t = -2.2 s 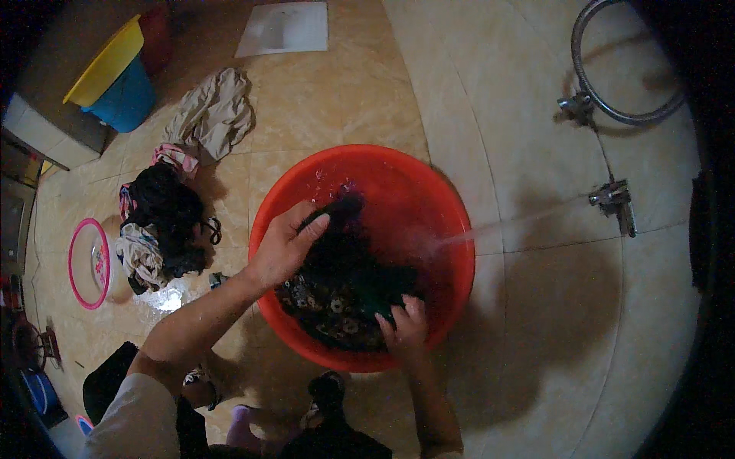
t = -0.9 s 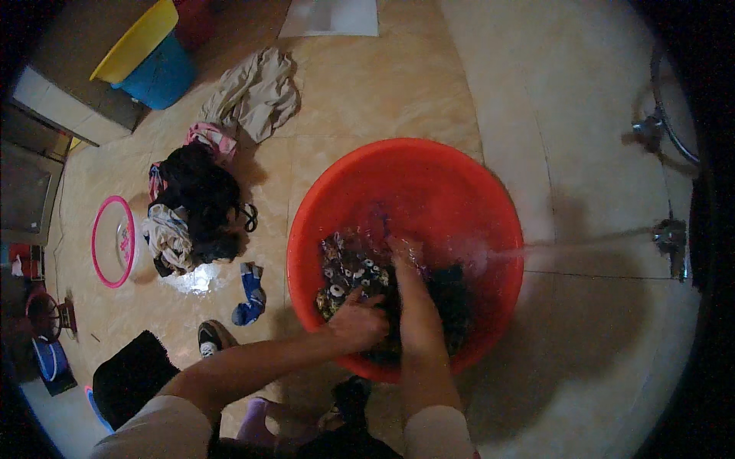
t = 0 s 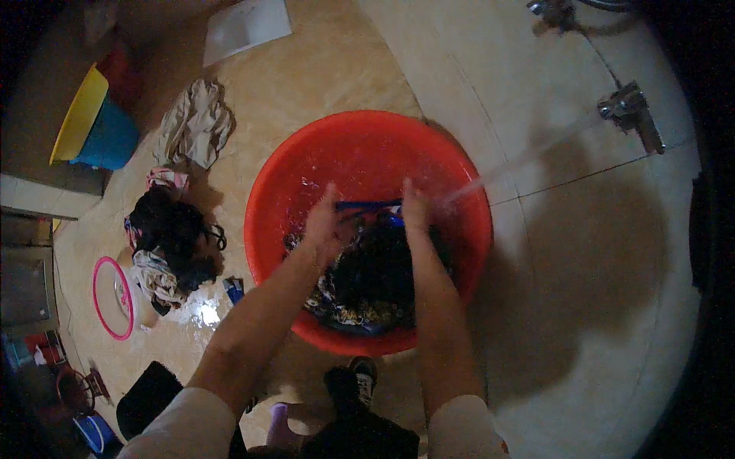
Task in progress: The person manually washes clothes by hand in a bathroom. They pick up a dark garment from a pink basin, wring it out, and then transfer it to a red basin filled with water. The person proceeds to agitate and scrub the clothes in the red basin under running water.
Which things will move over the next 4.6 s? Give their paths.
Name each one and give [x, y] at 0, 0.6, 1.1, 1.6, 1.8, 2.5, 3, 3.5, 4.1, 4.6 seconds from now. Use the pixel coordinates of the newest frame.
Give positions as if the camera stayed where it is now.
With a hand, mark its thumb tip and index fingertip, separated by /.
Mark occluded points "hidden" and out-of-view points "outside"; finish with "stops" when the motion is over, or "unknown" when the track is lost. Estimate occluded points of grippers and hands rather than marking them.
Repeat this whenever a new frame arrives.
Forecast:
large red basin: [369, 232] [369, 232] [369, 232] [369, 232] [369, 232] [369, 232] [363, 233] [341, 245] [302, 257] [286, 259]
small blue garment: [370, 208] [331, 210] [313, 224] [315, 225] [317, 225] [260, 253] [253, 276] [220, 269] [191, 295] [184, 343]
chrome faucet handle: [647, 130] [647, 130] [647, 130] [647, 130] [647, 130] [638, 123] [622, 98] stops
left hand: [336, 193]/[350, 197] [322, 201]/[338, 193] [289, 218]/[302, 214] [309, 210]/[325, 211] [319, 198]/[337, 205] [288, 243]/[280, 234] [287, 274]/[283, 269] [253, 270]/[252, 267] [213, 291]/[208, 290] [224, 273]/[229, 267]
right hand: [403, 181]/[398, 197] [303, 229]/[314, 222] [348, 207]/[352, 193] [289, 223]/[302, 222] [350, 194]/[349, 197] [630, 115]/[631, 127] [480, 249]/[477, 246] [463, 273]/[463, 273] [423, 275]/[428, 276] [251, 305]/[235, 240]

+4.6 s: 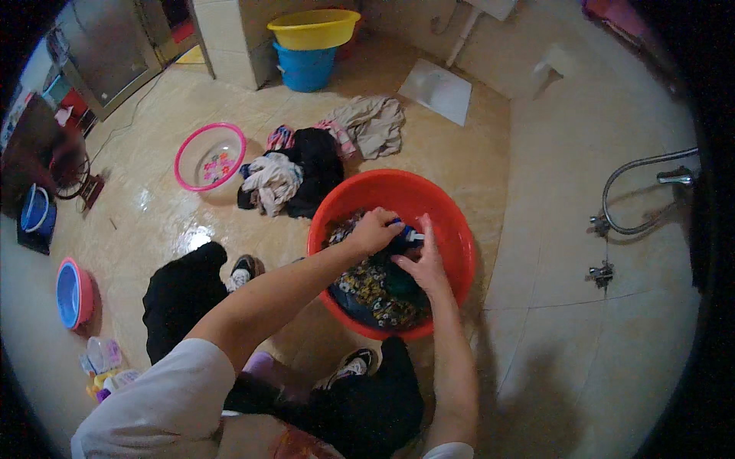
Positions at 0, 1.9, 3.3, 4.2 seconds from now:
small blue garment: [405, 234] [311, 186] [208, 171] [208, 171]
black strappy garment: [429, 283] [429, 283] [422, 211] [384, 261]
left hand: [401, 226]/[397, 226] [318, 168]/[319, 168] [419, 199]/[420, 186] [372, 229]/[360, 223]
right hand: [401, 254]/[425, 218] [437, 240]/[433, 240] [479, 193]/[461, 194] [418, 249]/[420, 253]

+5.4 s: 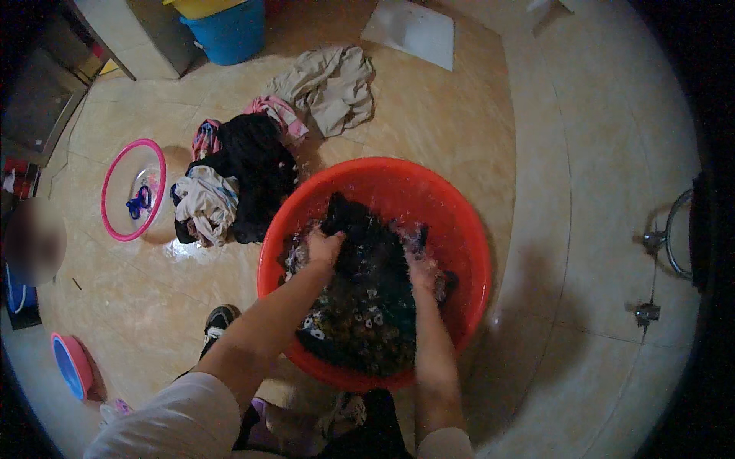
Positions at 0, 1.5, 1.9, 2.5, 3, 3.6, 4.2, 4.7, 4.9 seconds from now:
black strappy garment: [367, 243] [369, 235] [357, 249] [355, 264] [383, 246] [384, 249] [369, 254] [374, 263] [374, 245]
left hand: [349, 233]/[331, 222] [343, 232]/[348, 217] [362, 207]/[385, 211] [331, 258]/[326, 244] [347, 222]/[368, 219] [349, 224]/[351, 220] [356, 226]/[370, 222] [362, 223]/[376, 229] [340, 223]/[343, 218]
right hand: [399, 246]/[419, 245] [383, 247]/[396, 234] [331, 286]/[342, 266] [392, 263]/[400, 265] [411, 262]/[406, 248] [429, 241]/[439, 241] [389, 257]/[397, 245] [406, 229]/[413, 226] [415, 243]/[425, 239]

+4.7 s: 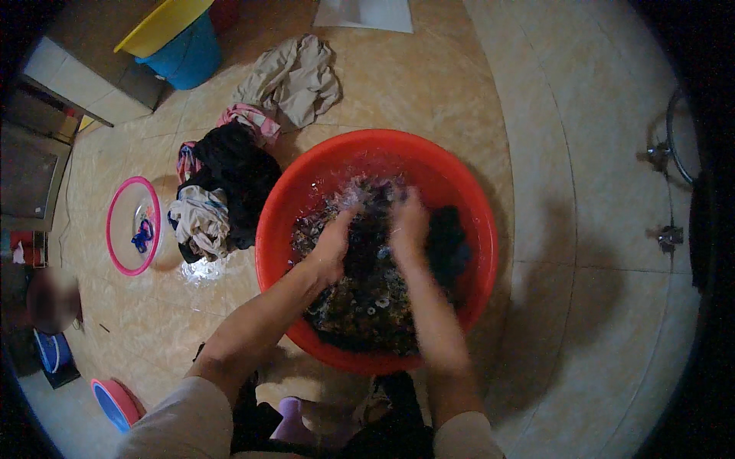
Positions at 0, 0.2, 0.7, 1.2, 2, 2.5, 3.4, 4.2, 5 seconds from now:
black strappy garment: [367, 239] [366, 220] [366, 186] [353, 191] [156, 249] [119, 222] [128, 237] stops
dark green garment: [444, 243] [444, 243] [444, 243] [444, 243] [444, 243] [444, 243] [467, 224] [385, 230] [341, 249]
floral patterned garment: [363, 303] [363, 303] [363, 303] [363, 303] [363, 303] [363, 303] [361, 274] [349, 274] [371, 314]
left hand: [346, 201]/[364, 205] [328, 207]/[332, 202] [356, 193]/[364, 183] [361, 183]/[352, 174] [265, 220]/[262, 199] [108, 209]/[99, 182] [362, 229]/[365, 215] [372, 325]/[372, 300] [347, 196]/[374, 191]
right hand: [394, 197]/[402, 193] [412, 211]/[422, 205] [360, 220]/[367, 209] [369, 206]/[388, 183] [402, 207]/[387, 202] [450, 219]/[448, 216] [503, 235]/[557, 197] [402, 252]/[411, 235] [301, 334]/[292, 297]

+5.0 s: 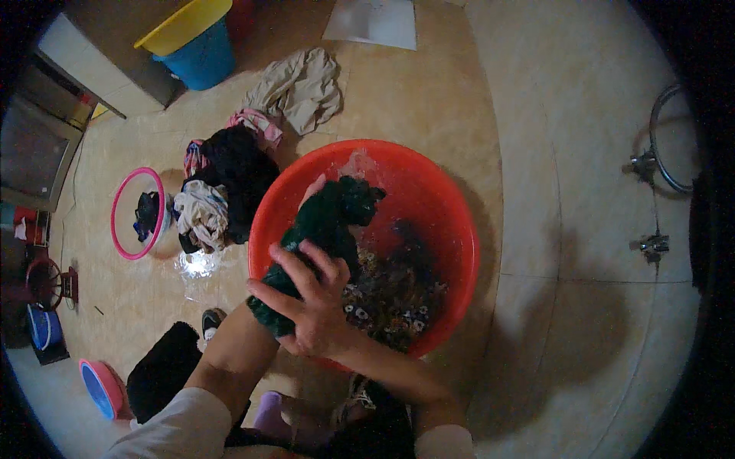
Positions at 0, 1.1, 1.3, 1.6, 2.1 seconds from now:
dark green garment: [319, 243] [343, 225] [349, 226] [325, 218] [362, 224]
left hand: [329, 197]/[354, 195] [331, 248]/[333, 244] [316, 213]/[345, 217] [327, 171]/[359, 172] [313, 190]/[325, 193]
right hand: [275, 312]/[269, 276] [366, 229]/[371, 223] [352, 225]/[353, 221] [281, 281]/[280, 251] [408, 188]/[405, 194]

